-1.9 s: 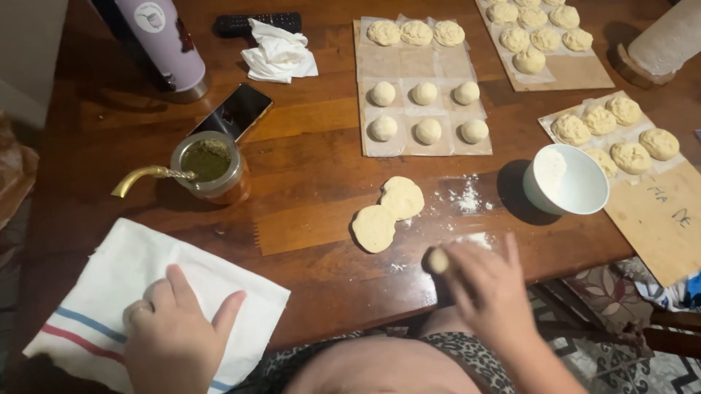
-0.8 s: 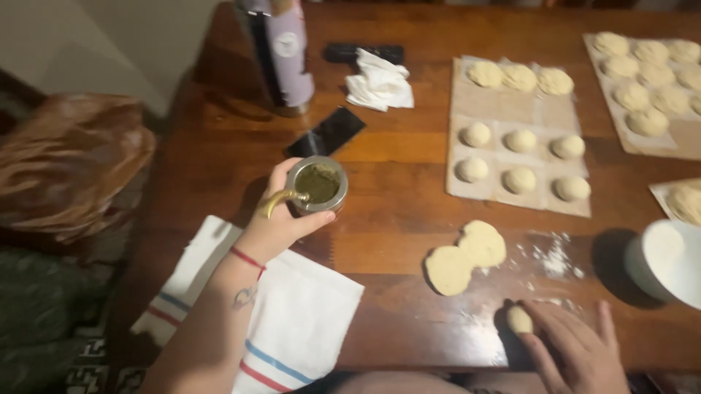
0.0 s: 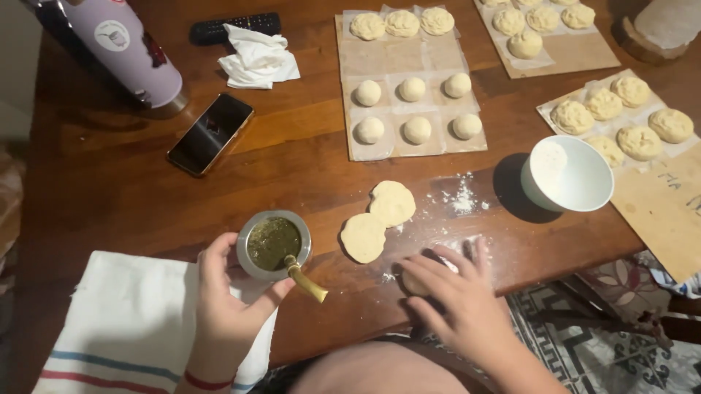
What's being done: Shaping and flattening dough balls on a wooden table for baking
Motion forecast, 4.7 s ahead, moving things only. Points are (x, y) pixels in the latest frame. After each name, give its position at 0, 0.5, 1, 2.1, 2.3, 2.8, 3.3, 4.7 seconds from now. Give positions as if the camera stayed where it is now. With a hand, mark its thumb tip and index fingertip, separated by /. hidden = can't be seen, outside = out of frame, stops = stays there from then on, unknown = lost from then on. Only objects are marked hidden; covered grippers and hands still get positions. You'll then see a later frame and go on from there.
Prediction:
mate cup with metal straw: (274, 246) (274, 247) (313, 290) (437, 335) (443, 336) (437, 317) (342, 326) (353, 321)
small dough ball: (416, 280) (423, 273) (426, 265) hidden hidden hidden (461, 253) (459, 241)
left hand: (288, 284)/(242, 238) (311, 276)/(253, 223) (340, 350)/(290, 246) (435, 359)/(436, 294) (453, 352)/(453, 300) (437, 326)/(450, 299) (340, 296)/(349, 273) (347, 302)/(351, 266)
right hand: (413, 300)/(406, 262) (430, 298)/(426, 259) (440, 293)/(428, 253) (435, 290)/(427, 255) (414, 274)/(408, 235) (422, 295)/(412, 248) (467, 271)/(466, 239) (466, 261)/(470, 233)

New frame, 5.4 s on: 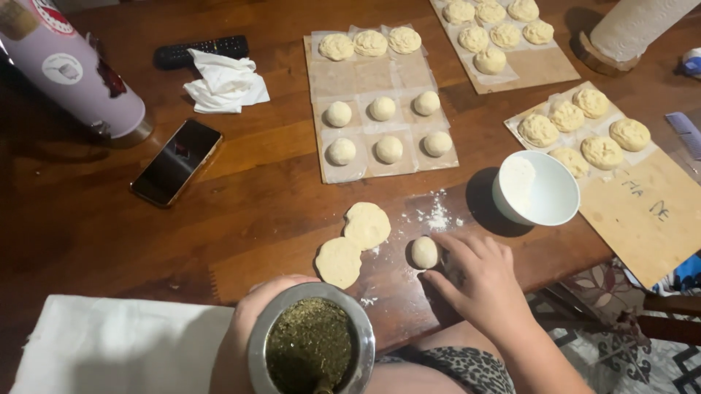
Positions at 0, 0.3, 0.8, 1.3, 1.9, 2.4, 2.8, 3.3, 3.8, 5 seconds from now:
mate cup with metal straw: (311, 345) (306, 330) (288, 290) (285, 286) (298, 323) (298, 345) (309, 357) (352, 387) outside (268, 340)
small dough ball: (424, 253) (423, 250) (431, 98) (419, 74) stops
flat piece of dough: (367, 225) (367, 225) (367, 225) (367, 225) (370, 226) (452, 211) (387, 262) (412, 242) stops
left hand: (318, 321)/(333, 299) (311, 309)/(322, 284) (286, 276)/(293, 262) (277, 274)/(287, 261) (300, 319)/(303, 277) (294, 337)/(306, 294) (299, 352)/(304, 300) outside/(327, 312) outside/(343, 332) outside/(251, 272)
right hand: (427, 278)/(431, 237) (423, 270)/(417, 233) (424, 114)/(429, 94) (417, 83)/(417, 59) (379, 224)/(377, 207) (463, 225)/(468, 211) (398, 286)/(397, 266) (408, 271)/(412, 252) (415, 265)/(411, 250) (419, 261)/(422, 241)

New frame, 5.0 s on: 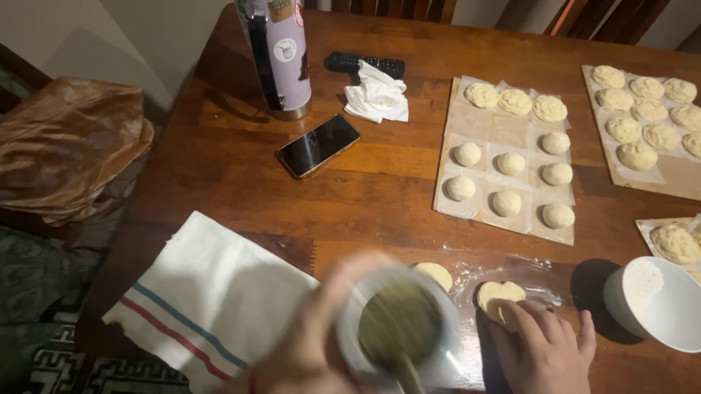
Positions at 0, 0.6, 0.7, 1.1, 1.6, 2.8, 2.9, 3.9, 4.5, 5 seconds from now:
mate cup with metal straw: (401, 325) (220, 168) (217, 167) (227, 170) stops
left hand: (394, 380)/(396, 263) (248, 171)/(197, 155) (247, 176)/(190, 155) (342, 250)/(332, 224) (524, 303)/(519, 291) (518, 307)/(514, 299) (518, 315)/(515, 301) (524, 311)/(517, 277) (506, 304)/(521, 279) (507, 309)/(522, 301)
right hand: (497, 323)/(509, 304) (520, 322)/(513, 312) (528, 318)/(523, 305) (542, 312)/(530, 303) (532, 327)/(534, 299) (525, 331)/(536, 318) (526, 331)/(541, 318) (528, 326)/(528, 310) (516, 333)/(532, 307) (509, 338)/(538, 314)

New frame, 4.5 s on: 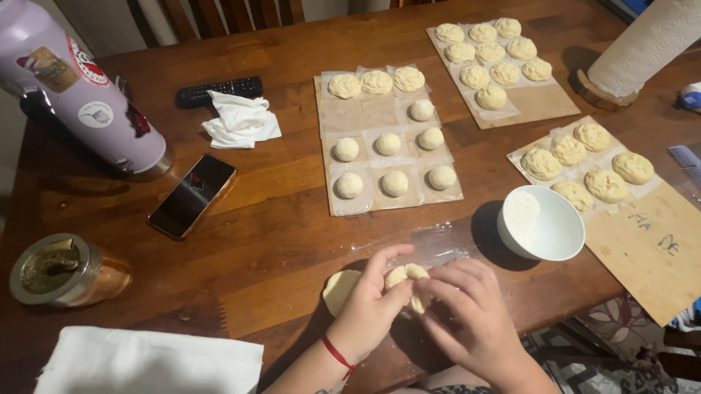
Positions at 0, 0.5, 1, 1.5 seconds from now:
flat piece of dough: (409, 283) (413, 285) (432, 280) (410, 284)
left hand: (411, 284)/(418, 253) (415, 287)/(426, 273) (424, 287)/(415, 266) (421, 289)/(429, 270)
right hand: (422, 310)/(424, 282) (421, 316)/(434, 285) (446, 296)/(446, 279) (413, 317)/(430, 280)

